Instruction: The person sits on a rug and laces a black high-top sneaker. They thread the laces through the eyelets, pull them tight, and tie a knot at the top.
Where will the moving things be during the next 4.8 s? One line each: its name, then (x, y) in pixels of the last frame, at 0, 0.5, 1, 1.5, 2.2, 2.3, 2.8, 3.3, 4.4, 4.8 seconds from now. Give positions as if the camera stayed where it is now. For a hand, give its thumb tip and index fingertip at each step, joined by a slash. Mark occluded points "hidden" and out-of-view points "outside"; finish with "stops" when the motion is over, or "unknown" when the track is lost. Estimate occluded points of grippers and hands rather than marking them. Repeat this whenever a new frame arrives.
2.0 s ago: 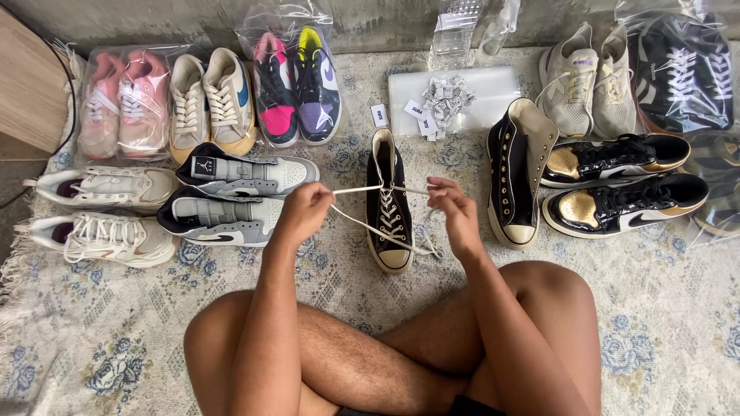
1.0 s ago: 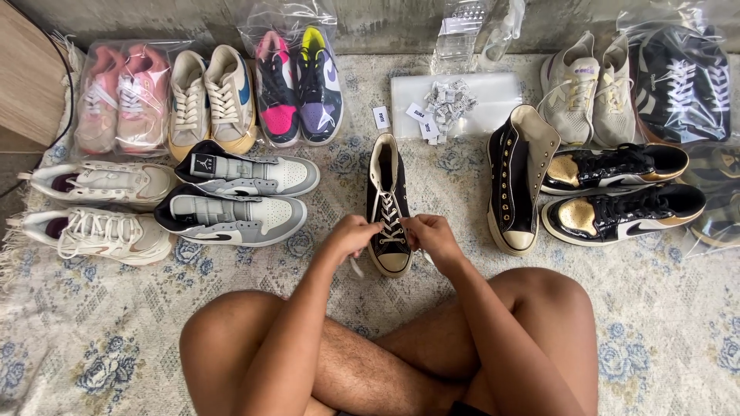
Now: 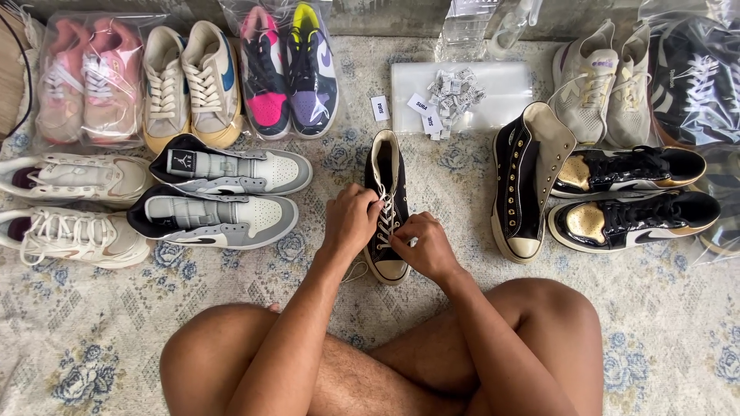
white shoelace: (386, 220) (388, 219) (387, 215) (384, 215) (381, 213) (381, 213) (383, 214) (371, 211) (379, 209) (380, 214)
left hand: (380, 205)/(375, 204) (371, 235)/(370, 245) (339, 245)/(342, 254) (307, 206)/(314, 209) (323, 252)/(324, 254) (321, 254)/(321, 255) (322, 266)/(323, 268) (375, 278)/(364, 290) (369, 196)/(380, 167) (370, 201)/(383, 174)
right hand: (393, 240)/(395, 242) (385, 250)/(390, 252) (422, 243)/(427, 247) (455, 221)/(456, 228) (453, 227)/(455, 231) (445, 232)/(448, 236) (408, 255)/(422, 257) (373, 217)/(370, 210) (374, 216)/(384, 213) (382, 210)/(386, 209)

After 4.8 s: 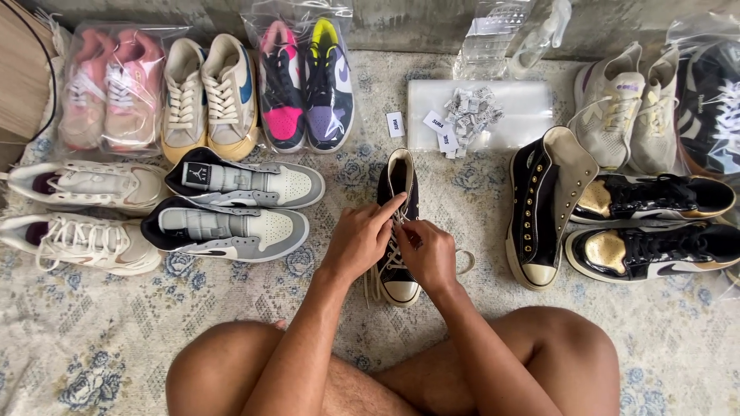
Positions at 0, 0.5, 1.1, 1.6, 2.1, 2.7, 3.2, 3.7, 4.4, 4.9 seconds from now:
white shoelace: (397, 233) (405, 238) (409, 239) (407, 239) (414, 245) (406, 243) (407, 239) (402, 228) (414, 234) (415, 229)
left hand: (387, 220)/(402, 193) (404, 252)/(409, 240) (384, 258)/(378, 246) (369, 254)/(368, 233) (405, 254)/(403, 266) (362, 263)/(356, 266) (400, 246)/(402, 253) (399, 241)/(396, 256) (414, 198)/(401, 191) (400, 199)/(402, 187)
right hand: (399, 229)/(403, 228) (425, 243)/(425, 244) (466, 232)/(464, 242) (469, 249)/(471, 257) (442, 255)/(439, 259) (437, 251)/(435, 252) (426, 251)/(428, 226) (410, 243)/(407, 235) (433, 214)/(434, 209) (422, 206)/(428, 198)

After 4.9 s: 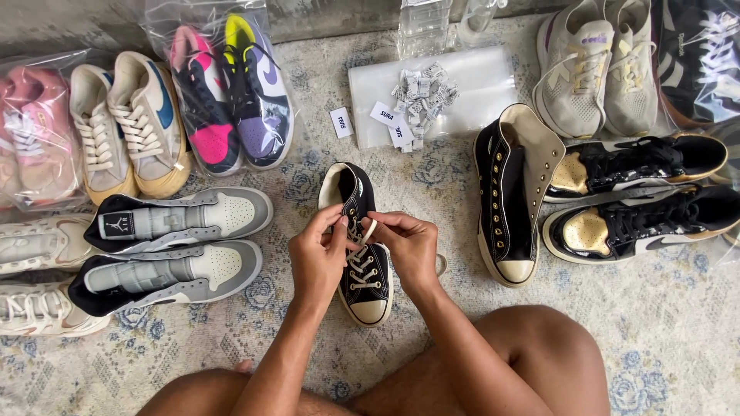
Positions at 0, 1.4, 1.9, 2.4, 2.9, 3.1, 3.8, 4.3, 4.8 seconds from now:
white shoelace: (362, 252) (360, 252) (352, 249) (344, 248) (334, 242) (334, 245) (338, 255) (341, 254) (345, 248)
left hand: (341, 221)/(342, 206) (349, 227)/(353, 214) (321, 230)/(319, 227) (310, 227)/(309, 224) (306, 226)/(307, 224) (305, 228)/(305, 226) (297, 246)/(297, 245) (277, 297)/(283, 300) (289, 289)/(292, 291)
right hand: (367, 224)/(373, 213) (352, 225)/(359, 210) (357, 225)/(370, 228) (364, 284)/(371, 275) (332, 243)/(348, 255) (342, 242)/(349, 245) (350, 263)/(352, 269) (369, 276)/(375, 284) (379, 273)/(369, 272)

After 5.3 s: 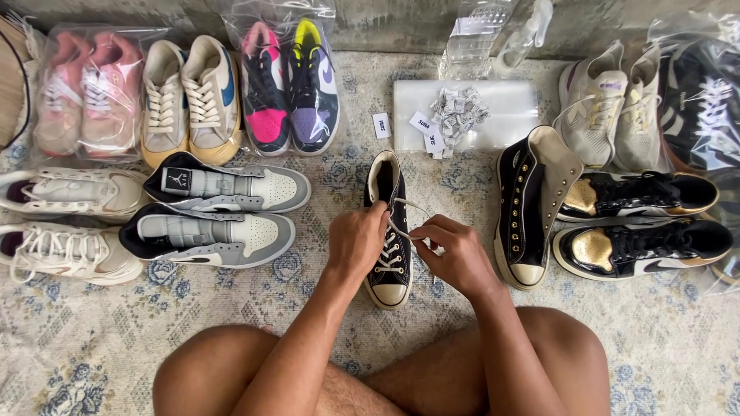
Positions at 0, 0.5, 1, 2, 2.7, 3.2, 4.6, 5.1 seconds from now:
left hand: (384, 212)/(384, 207) (368, 235)/(365, 242) (353, 265)/(352, 276) (420, 323)/(420, 331) (380, 225)/(375, 229) (388, 218)/(394, 217) (409, 225)/(392, 243) (388, 236)/(383, 243)
right hand: (419, 240)/(412, 240) (418, 232)/(409, 227) (414, 226)/(403, 211) (411, 235)/(410, 232) (402, 244)/(405, 248) (400, 260)/(405, 260) (412, 254)/(422, 261) (417, 255)/(428, 259)

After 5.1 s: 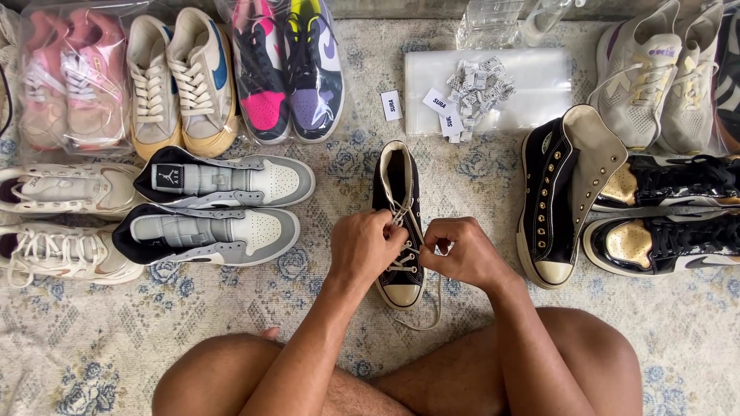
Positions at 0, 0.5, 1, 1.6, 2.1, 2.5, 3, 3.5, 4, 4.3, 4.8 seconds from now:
black high-top sneaker with white laces: (398, 228) (398, 228) (398, 228) (401, 226) (405, 228) (400, 226) (410, 228) (408, 228) (408, 229) (416, 228) (426, 239)
white shoelace: (404, 239) (403, 239) (403, 241) (402, 241) (401, 238) (395, 242) (408, 275) stops
left hand: (392, 230)/(387, 237) (387, 218)/(383, 220) (391, 232)/(390, 224) (398, 198)/(389, 208) (389, 203)/(386, 212) (389, 205)/(385, 214) (394, 206)/(391, 215) (400, 207)/(400, 213) (404, 217)/(414, 176) (402, 235)/(415, 222) (398, 263)/(411, 268)
right hand: (424, 253)/(436, 257) (422, 255)/(432, 258) (427, 248)/(436, 253) (425, 210)/(435, 213) (423, 225)/(430, 234) (435, 212)/(430, 209) (418, 196)/(421, 204) (418, 189)/(417, 189) (426, 214)/(413, 210) (441, 239)/(424, 231) (441, 256)/(439, 259)

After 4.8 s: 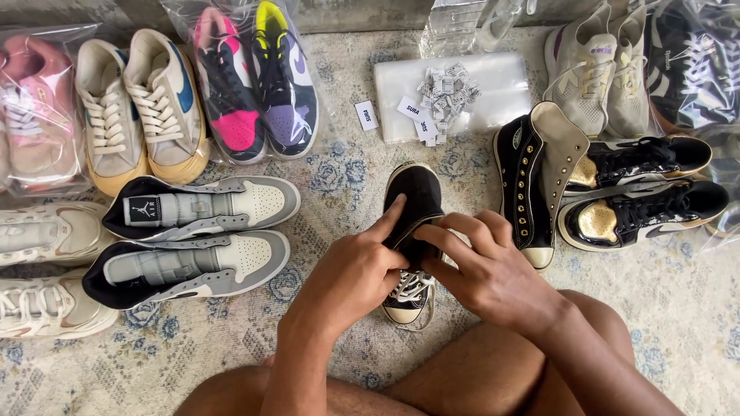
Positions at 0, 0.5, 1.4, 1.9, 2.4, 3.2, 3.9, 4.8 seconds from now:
black high-top sneaker with white laces: (410, 240) (396, 261) (390, 259) (391, 271) (388, 272) (390, 271) (389, 269) (404, 184)
left hand: (388, 269)/(401, 271) (384, 258)/(393, 253) (379, 240)/(392, 236) (355, 258)/(389, 229) (376, 252)/(389, 226) (372, 254)/(380, 247) (373, 251)/(378, 244) (392, 234)/(398, 229)
right hand: (431, 254)/(429, 258) (432, 258)/(421, 245) (422, 245)/(420, 244) (412, 250)/(402, 244) (411, 255)/(401, 244) (409, 254)/(403, 251) (402, 249)/(400, 251) (425, 223)/(420, 219)

